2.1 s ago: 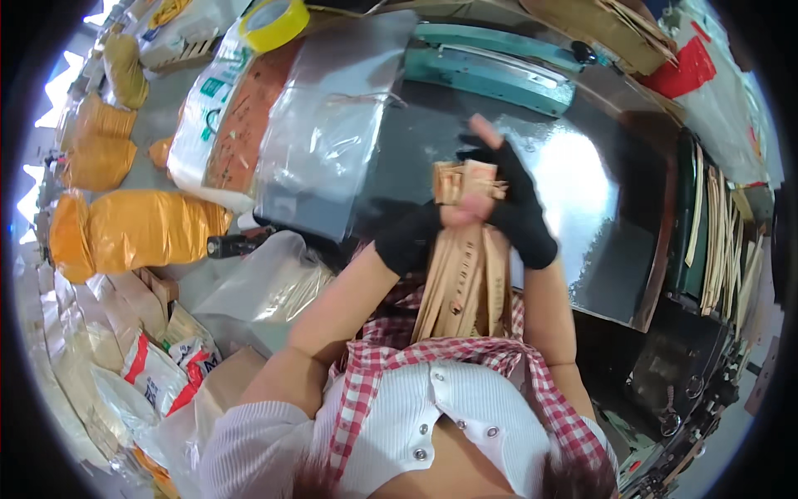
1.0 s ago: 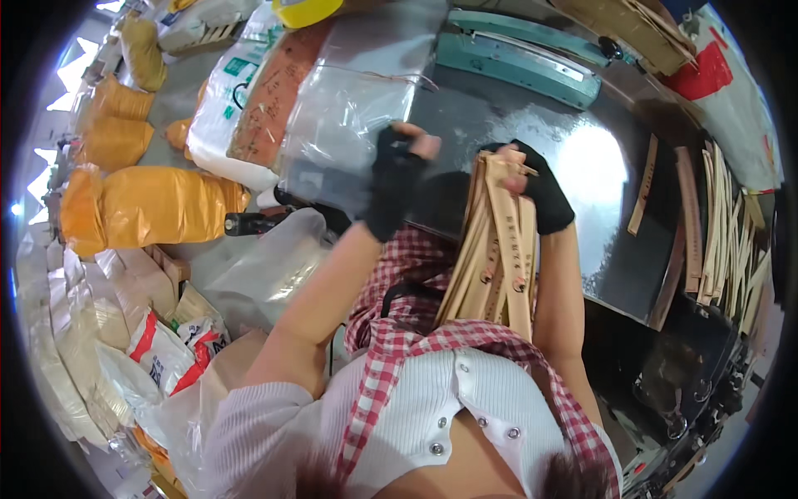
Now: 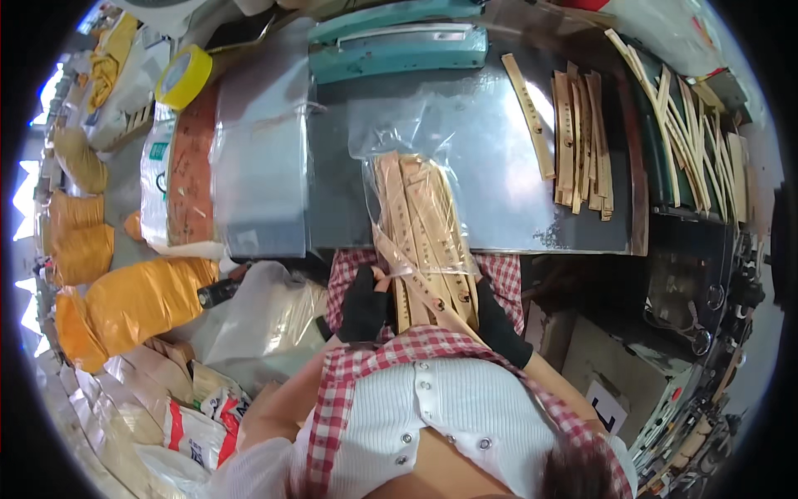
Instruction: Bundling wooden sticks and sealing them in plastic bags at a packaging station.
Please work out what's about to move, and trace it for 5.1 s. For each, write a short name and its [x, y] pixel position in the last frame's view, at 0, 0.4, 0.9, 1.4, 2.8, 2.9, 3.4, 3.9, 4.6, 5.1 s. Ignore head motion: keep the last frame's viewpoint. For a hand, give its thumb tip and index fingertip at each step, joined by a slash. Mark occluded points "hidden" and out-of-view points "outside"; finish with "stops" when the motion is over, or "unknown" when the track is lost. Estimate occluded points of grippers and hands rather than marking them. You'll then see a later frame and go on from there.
bundle of paper-wrapped wooden sticks: [424, 243] [397, 142] [391, 181] [354, 183] [370, 246] [363, 203] [422, 134] [405, 135] [378, 165] [169, 275]
small clear plastic bag: [411, 193] [392, 141] [371, 225] [340, 204] [333, 280] [340, 217] [415, 119] [404, 124] [371, 164] [165, 283]
teal heat sealer: [399, 45] [399, 45] [399, 45] [399, 45] [399, 45] [399, 45] [399, 45] [380, 32] [388, 38] [388, 38]
large translucent plastic sack: [268, 312] [268, 312] [268, 312] [268, 312] [268, 312] [268, 312] [268, 312] [265, 323] [261, 335] [256, 336]
left hand: [383, 270]/[381, 272] [353, 177]/[352, 161] [297, 274]/[268, 251] [270, 149]/[295, 169] [379, 278]/[414, 200] [368, 223]/[384, 175] [409, 88]/[418, 81] [362, 101]/[379, 99] [225, 365]/[206, 359] [228, 348]/[230, 353]
right hand: [446, 312]/[463, 261] [446, 174]/[450, 152] [575, 220]/[587, 212] [354, 270]/[372, 170] [451, 273]/[420, 269] [385, 182]/[354, 160] outside [448, 22]/outside [387, 166]/[380, 148] [179, 344]/[161, 313]

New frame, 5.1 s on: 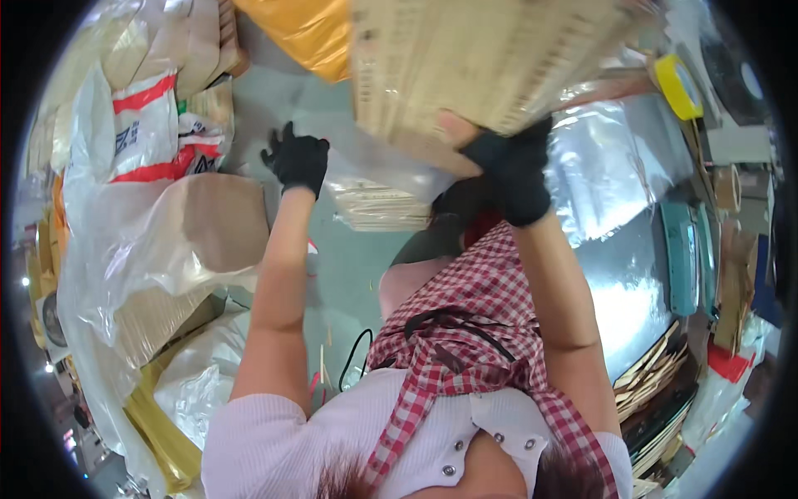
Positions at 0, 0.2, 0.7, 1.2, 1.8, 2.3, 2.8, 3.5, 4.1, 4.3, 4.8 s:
bundle of paper-wrapped wooden sticks: [480, 62] [329, 111] [352, 192] [366, 177] stops
small clear plastic bag: [480, 62] [306, 103] [352, 192] [366, 177] stops
bundle of paper-wrapped wooden sticks: [648, 374] [648, 374] [648, 374] [648, 374] [648, 374] [648, 374] [648, 374] [648, 374] [640, 385] [637, 382] [628, 377]
small clear plastic bag: hidden hidden [571, 179] [576, 160] [592, 179] [619, 175] [633, 201] [674, 338] [692, 400] stops
large translucent plastic sack: [380, 187] [367, 194] [368, 181] [469, 205] stops
left hand: [323, 142]/[313, 145] [317, 164]/[314, 142] [298, 187]/[298, 151] [481, 197]/[495, 171] [588, 166]/[592, 149] [578, 157]/[587, 150] [608, 190]/[609, 179] [646, 329]/[651, 311] [655, 360]/[657, 349] [658, 345]/[656, 342] [657, 379]/[652, 372]
right hand: [440, 122]/[471, 73] [341, 161]/[354, 97] [400, 192]/[411, 171] [565, 188]/[573, 185] [619, 190]/[610, 187] [644, 200]/[641, 190] [620, 214]/[614, 211] [667, 393]/[671, 393] [665, 385]/[662, 395] [655, 390]/[659, 396] [652, 367]/[648, 369]

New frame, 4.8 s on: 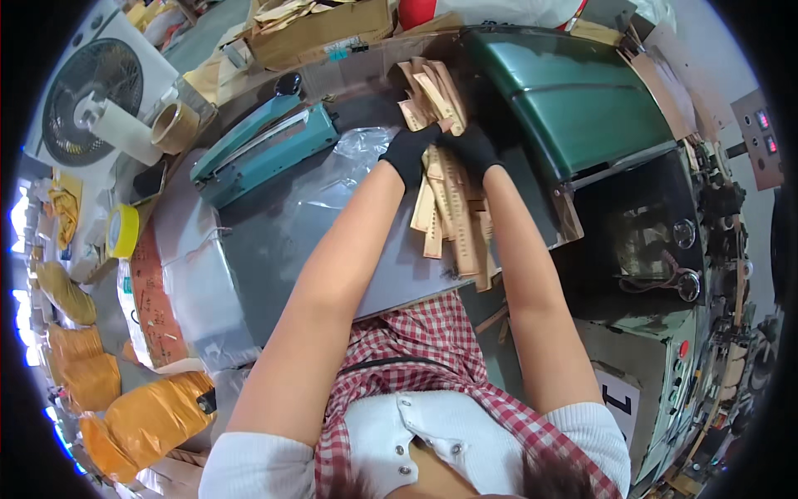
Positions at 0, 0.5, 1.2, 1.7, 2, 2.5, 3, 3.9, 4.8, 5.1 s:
bundle of paper-wrapped wooden sticks: [446, 175] [364, 291] [309, 229] [284, 197] [315, 330] [338, 350] [347, 331] [304, 351] [249, 324] [283, 379]
small clear plastic bag: [347, 172] [262, 310] [202, 175] [233, 155] [251, 249] [244, 257] [305, 271] [294, 363] [238, 329] [275, 405]
left hand: [445, 123]/[444, 127] [356, 272]/[353, 259] [290, 281]/[246, 187] [306, 252]/[262, 180] [291, 283]/[309, 261] [257, 289]/[246, 271] [317, 334]/[315, 326] [245, 386]/[237, 384] [168, 321]/[191, 318] [260, 391]/[262, 344]
right hand: [431, 134]/[450, 123] [367, 285]/[380, 255] [324, 289]/[315, 179] [273, 269]/[294, 131] [277, 288]/[257, 238] [318, 287]/[303, 276] [341, 308]/[331, 283] [382, 314]/[390, 306] [257, 250]/[225, 232] [283, 364]/[272, 360]

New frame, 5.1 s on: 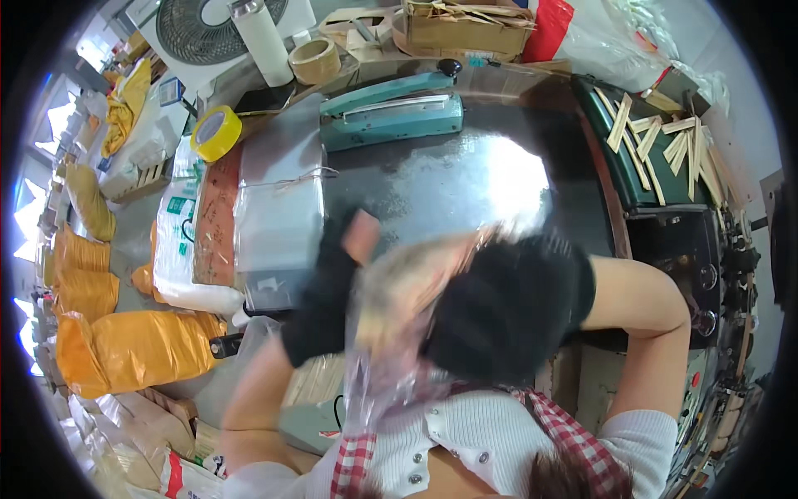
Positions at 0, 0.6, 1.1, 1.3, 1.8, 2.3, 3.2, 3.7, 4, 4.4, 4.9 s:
bundle of paper-wrapped wooden sticks: [405, 299] [400, 183] [399, 178] [399, 178] [195, 256] [301, 396] [239, 364] [239, 364] [239, 364] hidden hidden
small clear plastic bag: [393, 324] [397, 175] [398, 176] [398, 176] [195, 256] [301, 396] [239, 364] [239, 364] [239, 364] hidden hidden
small clear plastic bag: hidden hidden hidden hidden hidden [311, 224] [298, 263] [280, 265] [274, 244] [260, 227] [302, 195]
large translucent plastic sack: [299, 372] [299, 372] [299, 372] [299, 372] [257, 382] [283, 400] [281, 346] stops
left hand: [387, 302]/[392, 259] [394, 156]/[394, 147] [354, 222]/[338, 205] [285, 291]/[274, 277] [239, 393]/[226, 391] [274, 435]/[257, 423] [270, 318]/[258, 304] [257, 296]/[230, 301] [262, 251]/[259, 244] [228, 250]/[240, 243] [373, 211]/[367, 185]
right hand: [443, 267]/[438, 257] [406, 52]/[413, 43] [435, 98]/[448, 74] [438, 102]/[457, 79] [234, 288]/[230, 270] [326, 383]/[322, 382] [282, 274]/[289, 263] [284, 238]/[287, 244] [296, 237]/[300, 225] [302, 208]/[300, 213] [516, 229]/[527, 219]

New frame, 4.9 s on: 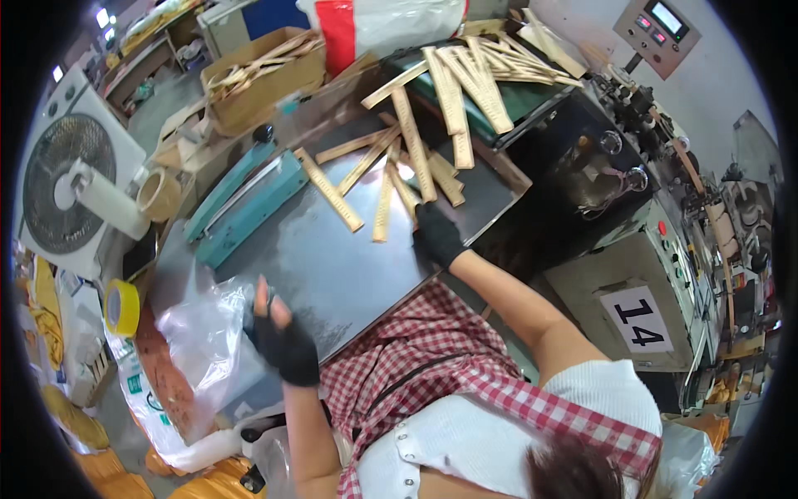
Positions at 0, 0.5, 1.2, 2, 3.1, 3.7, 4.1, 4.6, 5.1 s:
bundle of paper-wrapped wooden sticks: [393, 168] [393, 168] [384, 172] [380, 193] [390, 204] [385, 197] [384, 197] [386, 215] [372, 242]
small clear plastic bag: [209, 337] [259, 343] [305, 286] stops
left hand: [278, 305]/[259, 286] [295, 309]/[280, 296] [373, 216]/[329, 200] [378, 205]/[348, 200] [364, 253]/[343, 251] [348, 260]/[326, 253] [349, 246]/[331, 243] [346, 231]/[324, 232] [352, 196]/[359, 200]
right hand: [415, 228]/[419, 213] [373, 106]/[367, 98] [382, 179]/[383, 172] [397, 177]/[406, 157] [511, 50]/[540, 49] [520, 32]/[522, 36] [484, 69]/[498, 65] [401, 112]/[405, 102] [354, 220]/[364, 205]

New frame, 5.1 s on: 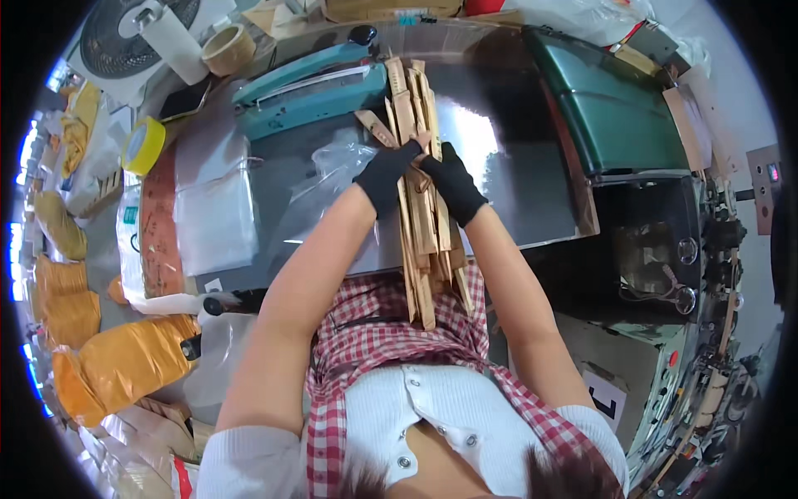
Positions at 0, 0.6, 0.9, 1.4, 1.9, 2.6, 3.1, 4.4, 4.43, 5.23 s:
bundle of paper-wrapped wooden sticks: [421, 193] [411, 204] [407, 218] [400, 234] [390, 252] [392, 181] [384, 213] [401, 199] [399, 197] [426, 203]
single long paper stick wrapper: hidden hidden hidden hidden hidden hidden hidden [393, 196] [393, 196] [382, 247]
left hand: [427, 139]/[432, 146] [423, 156]/[422, 149] [413, 182]/[415, 173] [377, 207]/[348, 200] [369, 235]/[363, 219] [397, 134]/[396, 139] [387, 195]/[393, 187] [396, 156]/[400, 161] [392, 155]/[397, 157] [417, 191]/[397, 148]
right hand: [416, 162]/[435, 153] [417, 174]/[414, 174] [421, 191]/[412, 186] [418, 214]/[445, 195] [415, 242]/[413, 219] [399, 142]/[392, 139] [383, 212]/[379, 183] [413, 173]/[439, 163] [412, 165]/[436, 155] [335, 321]/[330, 306]

